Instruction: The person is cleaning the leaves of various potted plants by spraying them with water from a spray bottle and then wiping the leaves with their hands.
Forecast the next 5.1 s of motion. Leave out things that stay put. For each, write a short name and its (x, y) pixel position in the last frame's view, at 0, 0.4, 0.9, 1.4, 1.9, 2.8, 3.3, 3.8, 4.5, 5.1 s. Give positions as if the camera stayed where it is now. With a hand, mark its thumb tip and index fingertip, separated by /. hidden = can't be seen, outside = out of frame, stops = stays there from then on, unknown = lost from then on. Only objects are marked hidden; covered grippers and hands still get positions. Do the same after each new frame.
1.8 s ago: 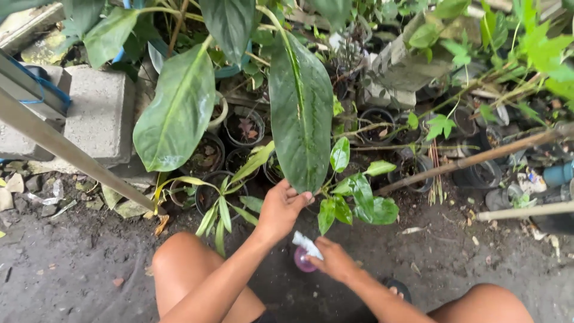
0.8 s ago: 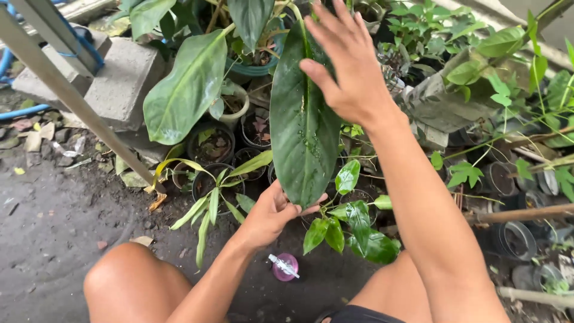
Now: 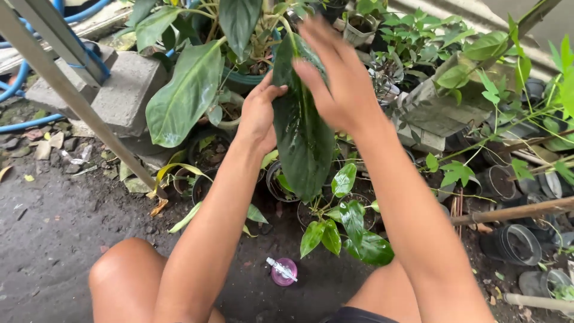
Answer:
pink spray bottle with white trigger: (283, 271) (283, 271) (283, 271) (283, 271) (283, 271) (283, 271) (283, 271) (283, 271) (269, 286) (314, 246)
large glossy dark green leaf: (303, 126) (301, 106) (312, 108) (297, 109) (293, 127) (295, 104) (300, 107) (311, 107) (270, 120) (273, 126)
left hand: (282, 85)/(283, 62) (251, 57)/(275, 65) (300, 118)/(300, 95) (264, 134)/(280, 110) (274, 93)/(272, 51) (256, 71)/(268, 57) (212, 54)/(258, 64) (308, 119)/(309, 107) (250, 182)/(252, 166) (253, 194)/(254, 175)
right hand: (299, 64)/(301, 24) (267, 123)/(276, 76) (328, 224)/(314, 196) (275, 159)/(266, 122) (278, 86)/(266, 52) (278, 146)/(259, 133) (257, 130)/(258, 76) (262, 273)/(260, 243) (270, 273)/(270, 272) (304, 222)/(296, 189)

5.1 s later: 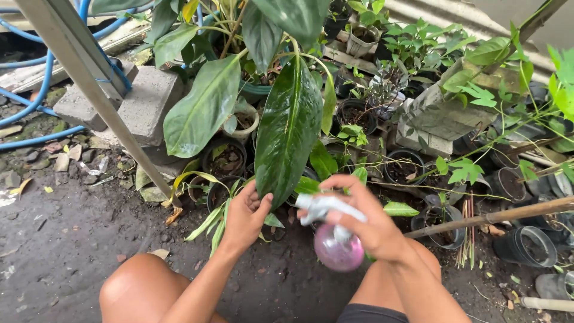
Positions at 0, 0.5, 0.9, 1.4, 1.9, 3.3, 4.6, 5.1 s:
pink spray bottle with white trigger: (338, 237) (360, 204) (354, 249) (296, 269) (300, 267) stops
large glossy dark green leaf: (289, 128) (285, 132) (288, 129) (295, 125) (301, 119) (296, 121) (295, 126) (296, 131)
left hand: (271, 194)/(271, 176) (264, 195)/(265, 170) (266, 193)/(265, 168) (281, 194)/(279, 167) (283, 197)/(284, 162) (287, 196)/(281, 175) (290, 200)/(286, 185) (291, 204)/(286, 184)
right hand: (326, 216)/(316, 185) (355, 158)/(358, 130) (331, 211)/(317, 184) (302, 264)/(290, 259) (303, 185)/(297, 137) (302, 151)/(303, 144) (293, 61)/(301, 65) (298, 85)/(303, 71)

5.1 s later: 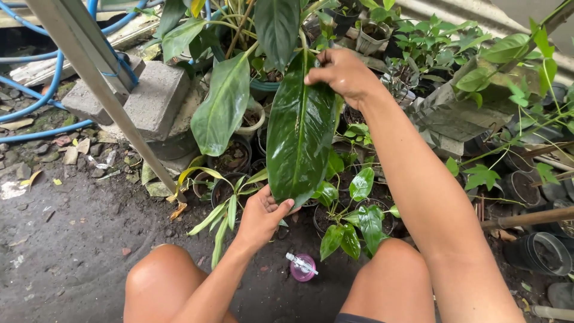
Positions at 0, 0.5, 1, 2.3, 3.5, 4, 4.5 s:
left hand: (294, 202)/(290, 181) (292, 202)/(289, 179) (288, 203)/(287, 180) (292, 212)/(292, 199) (289, 212)/(288, 198) (295, 211)/(295, 195) (290, 212)/(296, 186)
right hand: (304, 81)/(309, 66) (315, 72)/(326, 77) (315, 71)/(329, 82) (287, 150)/(307, 135) (323, 136)/(324, 147) (318, 174)/(316, 192) (290, 213)/(303, 185)

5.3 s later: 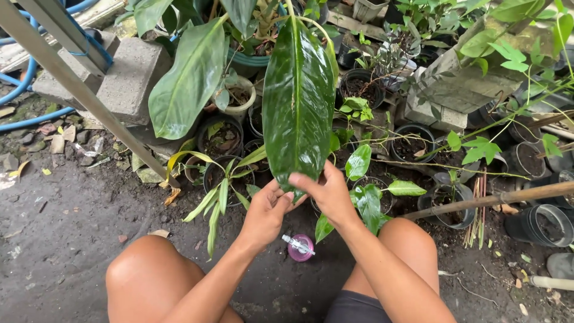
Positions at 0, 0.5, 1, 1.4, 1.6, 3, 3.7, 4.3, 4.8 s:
large glossy dark green leaf: (297, 103) (302, 103) (307, 108) (314, 108) (316, 114) (318, 125) (307, 121) (317, 88) (317, 88)
left hand: (292, 192)/(299, 171) (299, 186)/(305, 191) (269, 136)/(270, 137) (289, 170)/(286, 169) (272, 104)/(267, 108) (305, 142)/(290, 147) (289, 79)/(285, 88) (237, 174)/(249, 194) (244, 175)/(249, 186)
right hand: (289, 177)/(297, 166) (297, 177)/(294, 184) (301, 180)/(304, 194) (307, 182)/(308, 192) (306, 184)/(307, 195) (296, 188)/(309, 203) (295, 193)/(320, 207) (295, 269)/(293, 239) (306, 255)/(298, 257)

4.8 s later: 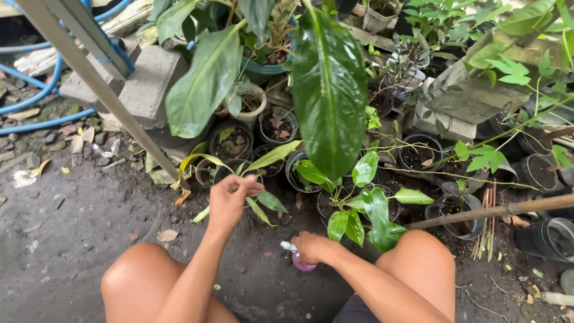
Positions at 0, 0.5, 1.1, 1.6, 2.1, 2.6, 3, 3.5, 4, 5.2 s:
pink spray bottle with white trigger: (301, 257) (327, 222) (336, 236) (311, 236) (295, 248) (299, 256) (305, 252) stops
large glossy dark green leaf: (329, 92) (329, 92) (329, 92) (306, 109) (302, 111) (301, 112) (302, 114) (294, 112) (299, 113) (296, 122)
left hand: (254, 177)/(258, 187) (316, 255)/(327, 213) (315, 176)/(312, 182) (293, 193)/(287, 190) (281, 187)/(279, 189) (287, 192)/(284, 188) (290, 201)/(292, 187) stops
right hand: (312, 259)/(303, 260) (328, 213)/(328, 172) (335, 217)/(329, 209) (305, 225)/(308, 198) (305, 247)/(300, 248) (298, 262)/(299, 251) (303, 202)/(291, 154) (278, 186)/(260, 153) (271, 183)/(253, 158) (293, 233)/(267, 179)

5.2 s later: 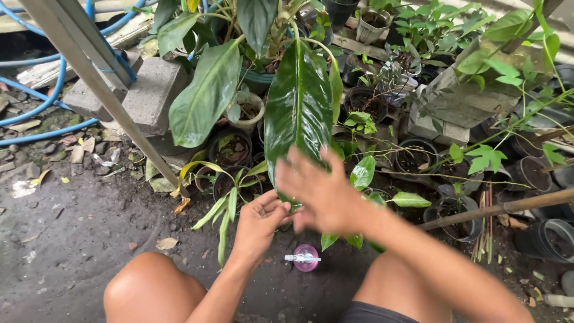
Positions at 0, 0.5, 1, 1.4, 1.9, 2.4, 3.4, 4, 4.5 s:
large glossy dark green leaf: (298, 117) (305, 118) (310, 113) (317, 110) (316, 107) (317, 114) (313, 123) (305, 130) (310, 126)
left hand: (293, 204)/(292, 188) (294, 202)/(294, 189) (304, 198)/(304, 186) (313, 201)/(304, 189) (300, 156)/(300, 157) (288, 58)/(287, 63) (305, 46)/(302, 44) (302, 187)/(292, 187) (308, 54)/(293, 52)
right hand: (296, 230)/(270, 178) (302, 188)/(307, 175) (299, 188)/(303, 176) (309, 173)/(309, 173) (317, 176)/(310, 172) (312, 177)/(307, 166) (303, 187)/(325, 200) (301, 194)/(297, 186) (298, 193)/(308, 202)

